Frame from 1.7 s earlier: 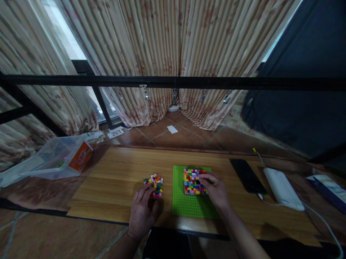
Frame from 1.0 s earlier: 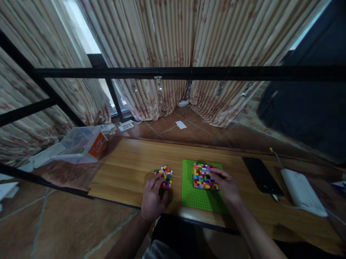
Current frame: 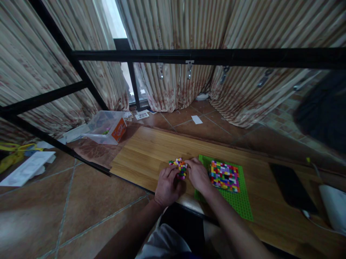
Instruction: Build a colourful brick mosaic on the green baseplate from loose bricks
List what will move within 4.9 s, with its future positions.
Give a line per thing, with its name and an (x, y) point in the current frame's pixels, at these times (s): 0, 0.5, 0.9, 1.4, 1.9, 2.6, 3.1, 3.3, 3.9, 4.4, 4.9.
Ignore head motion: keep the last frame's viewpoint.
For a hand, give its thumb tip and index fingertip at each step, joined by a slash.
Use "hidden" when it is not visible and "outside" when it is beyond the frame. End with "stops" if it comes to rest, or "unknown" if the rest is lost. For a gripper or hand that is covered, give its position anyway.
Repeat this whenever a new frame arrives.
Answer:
small white brick: hidden (185, 173) (182, 177) (179, 176) (231, 182) (229, 175) hidden hidden hidden hidden hidden
small pink brick: hidden hidden hidden hidden (180, 177) (180, 177) (180, 177) (180, 178) (180, 177) (192, 179) (206, 189)
left hand: (180, 183)/(182, 172) (181, 180)/(182, 171) (181, 181)/(183, 178) (179, 180)/(181, 178) (180, 181)/(183, 179) (180, 181)/(183, 178) (181, 181)/(183, 178) (180, 181)/(184, 177) (180, 180)/(182, 177) (190, 180)/(194, 179) (206, 188)/(210, 198)
right hand: (190, 168)/(182, 165) (187, 172)/(185, 176) (184, 178)/(179, 178) (183, 177)/(179, 178) (232, 184)/(228, 181) (232, 177)/(227, 175) (230, 174)/(230, 171) (230, 175)/(235, 169) (229, 174)/(235, 171) (214, 189)/(209, 182) (210, 194)/(204, 187)

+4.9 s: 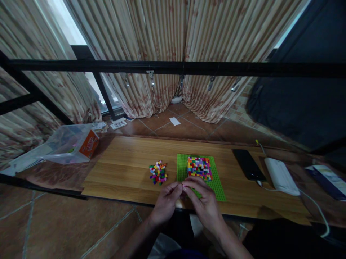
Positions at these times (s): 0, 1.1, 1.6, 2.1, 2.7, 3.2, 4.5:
small pink brick: (183, 186) (201, 166) hidden hidden hidden hidden hidden
left hand: (183, 184)/(188, 193) (160, 178)/(163, 179) (163, 190)/(155, 168) (169, 181)/(162, 160) (167, 174)/(167, 165) (167, 173)/(167, 166) (165, 176)/(163, 160)
right hand: (187, 189)/(181, 184) (201, 165)/(201, 166) (188, 174)/(185, 172) (167, 167)/(161, 167) (189, 171)/(185, 170) (200, 165)/(196, 166) (190, 169)/(187, 165)

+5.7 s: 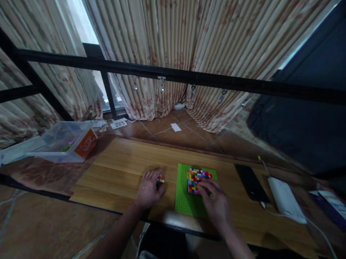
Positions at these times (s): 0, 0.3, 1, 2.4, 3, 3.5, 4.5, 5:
small white brick: (163, 181) (163, 181) (163, 181) hidden (172, 185) (200, 180) hidden hidden
left hand: (161, 185)/(164, 171) (162, 184)/(164, 171) (162, 184)/(164, 172) (162, 184)/(166, 181) stops
right hand: (200, 187)/(197, 186) (203, 182)/(199, 180) (203, 184)/(199, 179) (167, 182)/(163, 184) (173, 185)/(171, 188) (204, 182)/(199, 181) (200, 179)/(196, 182) (202, 179)/(200, 176)

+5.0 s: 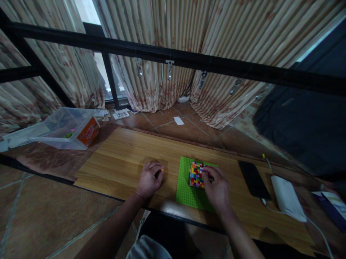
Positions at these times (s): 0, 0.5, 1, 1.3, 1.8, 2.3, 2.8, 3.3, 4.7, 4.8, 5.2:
small yellow brick: (162, 170) (162, 170) (162, 170) (176, 175) (201, 174) hidden hidden hidden hidden hidden hidden
left hand: (162, 172)/(165, 171) (162, 171)/(165, 171) (163, 172)/(165, 170) (175, 177)/(177, 176) (200, 176)/(202, 176) (200, 174)/(202, 174) (201, 175)/(200, 177) (198, 171)/(198, 176) (141, 176)/(147, 172) (145, 174)/(151, 169) (148, 173)/(151, 171)
right hand: (205, 173)/(203, 169) (203, 169)/(207, 164) (206, 169)/(207, 164) (222, 181)/(219, 177) (226, 193)/(221, 189) (223, 193)/(218, 189) (223, 193)/(217, 189) (223, 193)/(217, 189) (217, 194)/(218, 186) stops

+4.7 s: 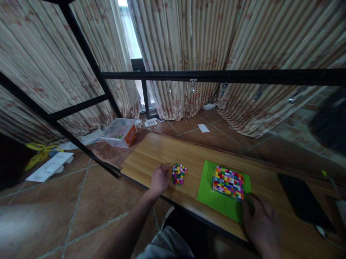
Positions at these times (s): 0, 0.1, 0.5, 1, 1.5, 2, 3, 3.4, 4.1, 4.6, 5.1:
small red brick: hidden hidden hidden (182, 172) (207, 195) (211, 201) hidden hidden hidden hidden hidden
left hand: (167, 172)/(172, 169) (171, 171)/(175, 167) (173, 171)/(175, 170) (185, 174)/(186, 172) (208, 199)/(207, 197) (212, 204)/(211, 204) (222, 191)/(228, 178) (222, 191)/(228, 180) stops
right hand: (244, 203)/(247, 196) (244, 203)/(247, 197) (244, 203)/(247, 197) (248, 204)/(246, 198) (212, 199)/(207, 199) (214, 203)/(209, 202) (226, 172)/(225, 172) stops

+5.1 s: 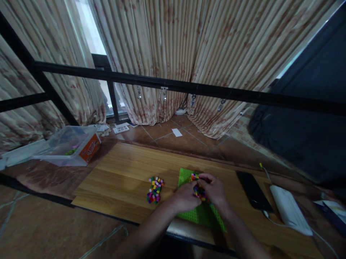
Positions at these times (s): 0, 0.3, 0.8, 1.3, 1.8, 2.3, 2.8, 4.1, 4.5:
small pale pink brick: hidden (191, 187) (195, 196) (199, 182) hidden hidden hidden hidden hidden
small pale blue brick: hidden (192, 192) (194, 204) (195, 205) hidden hidden hidden hidden hidden
left hand: (200, 202)/(204, 191) (194, 192)/(193, 188) (193, 205)/(195, 189) (194, 208)/(195, 187) (197, 208)/(203, 188) (197, 206)/(204, 188) (197, 206)/(204, 187) (193, 180)/(198, 180) (194, 180)/(198, 180)
right hand: (201, 179)/(199, 177) (204, 187)/(200, 184) (195, 199)/(191, 200) (202, 184)/(200, 184) (198, 183)/(200, 183) (203, 182)/(203, 182) (203, 180)/(202, 182) (226, 203)/(224, 202) (226, 204)/(224, 203)

